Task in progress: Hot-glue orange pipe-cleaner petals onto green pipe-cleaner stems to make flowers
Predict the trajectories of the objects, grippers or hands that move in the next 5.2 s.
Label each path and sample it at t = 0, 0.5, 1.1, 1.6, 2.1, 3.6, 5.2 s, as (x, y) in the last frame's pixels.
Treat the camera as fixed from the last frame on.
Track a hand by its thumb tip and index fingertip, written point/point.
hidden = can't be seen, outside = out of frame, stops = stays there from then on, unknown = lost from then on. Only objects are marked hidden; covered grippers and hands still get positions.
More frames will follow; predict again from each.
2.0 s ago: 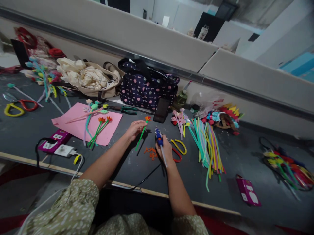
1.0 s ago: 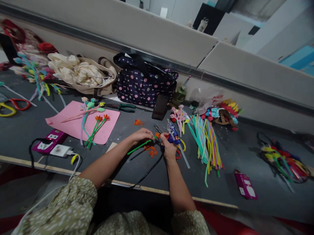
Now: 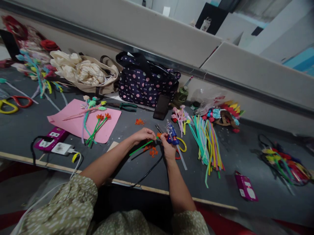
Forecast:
blue hot glue gun: (172, 136) (174, 138) (177, 139) (174, 137) (172, 136) (161, 136) hidden
orange pipe-cleaner flower with green stem: (145, 145) (145, 145) (145, 142) (145, 122) (144, 122) (150, 136) (148, 137)
left hand: (156, 139)/(155, 139) (157, 139)/(156, 140) (156, 135)/(154, 135) (148, 122)/(147, 123) (146, 121)/(146, 122) (154, 126)/(152, 127) (154, 126)/(153, 127)

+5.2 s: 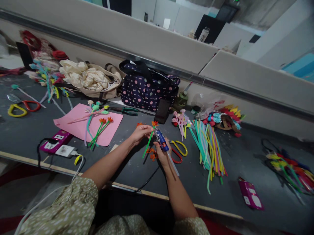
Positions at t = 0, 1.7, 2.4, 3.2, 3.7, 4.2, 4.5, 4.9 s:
blue hot glue gun: hidden (154, 144) (164, 142) (176, 140) (173, 138) (171, 138) stops
orange pipe-cleaner flower with green stem: (149, 140) (142, 130) (145, 137) (143, 143) stops
left hand: (155, 129)/(153, 131) (146, 121)/(144, 121) (152, 127)/(150, 128) (155, 138)/(153, 139) (155, 140)/(154, 141) stops

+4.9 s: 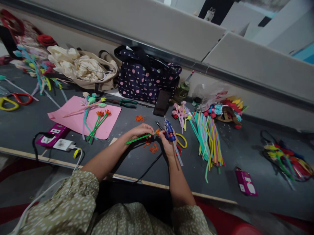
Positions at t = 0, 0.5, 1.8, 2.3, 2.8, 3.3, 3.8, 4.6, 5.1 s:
blue hot glue gun: (170, 131) hidden (176, 130) (169, 131) (163, 133) stops
orange pipe-cleaner flower with green stem: (141, 138) (145, 137) (140, 122) (141, 124) (145, 130) (146, 133) stops
left hand: (155, 134)/(153, 135) (155, 132)/(153, 133) (146, 113)/(144, 114) (147, 116)/(144, 115) (151, 120)/(148, 120) (153, 123)/(150, 123) stops

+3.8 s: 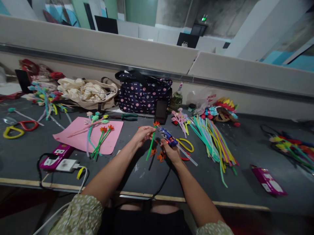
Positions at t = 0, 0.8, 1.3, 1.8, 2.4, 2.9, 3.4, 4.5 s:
blue hot glue gun: (168, 138) (168, 137) (168, 137) (170, 136) (157, 137) (161, 136) (176, 133) hidden
orange pipe-cleaner flower with green stem: (152, 140) (152, 141) (152, 141) (148, 136) (145, 133) (145, 134) (148, 139) (149, 146)
left hand: (157, 130)/(154, 131) (157, 129)/(155, 131) (157, 129)/(155, 130) (152, 125)/(149, 126) (147, 123)/(145, 123) (149, 124)/(146, 125) (154, 130)/(151, 130) (160, 139)/(157, 140)
right hand: (161, 140)/(162, 142) (161, 140)/(163, 142) (160, 140)/(162, 142) (163, 137)/(165, 140) (159, 141)/(159, 139) (161, 139)/(162, 138) (166, 135)/(167, 134) unknown

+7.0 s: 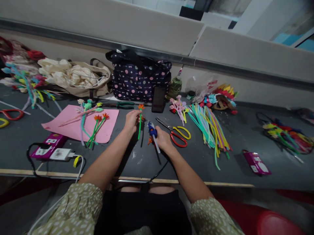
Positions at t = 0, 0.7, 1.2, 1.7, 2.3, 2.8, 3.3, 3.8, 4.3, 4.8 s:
blue hot glue gun: (153, 131) (170, 123) (177, 122) stops
orange pipe-cleaner flower with green stem: (140, 122) (143, 128) (144, 132) (144, 134) (145, 136) stops
left hand: (142, 111)/(139, 114) (151, 117)/(147, 118) (155, 123)/(152, 124) (155, 125)/(153, 127) (157, 129)/(156, 130) stops
right hand: (152, 136)/(153, 132) (160, 127)/(163, 126) (165, 124)/(168, 123) unknown

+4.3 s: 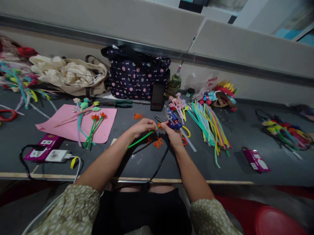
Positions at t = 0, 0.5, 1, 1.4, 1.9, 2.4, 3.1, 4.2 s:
blue hot glue gun: (174, 121) (175, 120) (181, 122) (177, 120) (174, 121) (167, 123) (165, 124) (164, 124)
orange pipe-cleaner flower with green stem: (145, 136) (146, 136) (149, 115) (148, 115) (149, 117) (147, 124) (150, 127) (150, 127)
left hand: (157, 129)/(156, 130) (157, 128)/(156, 129) (153, 116)/(152, 118) (151, 113)/(150, 115) (151, 113)/(150, 115) (151, 113)/(149, 114) (154, 115)/(152, 117) (154, 115)/(152, 118)
right hand: (162, 123)/(165, 123) (164, 121)/(165, 122) (170, 118)/(171, 121) (166, 120)/(165, 122) (164, 121)/(163, 123) (160, 125)/(158, 128) (157, 126)/(157, 128) (156, 127)/(159, 131)

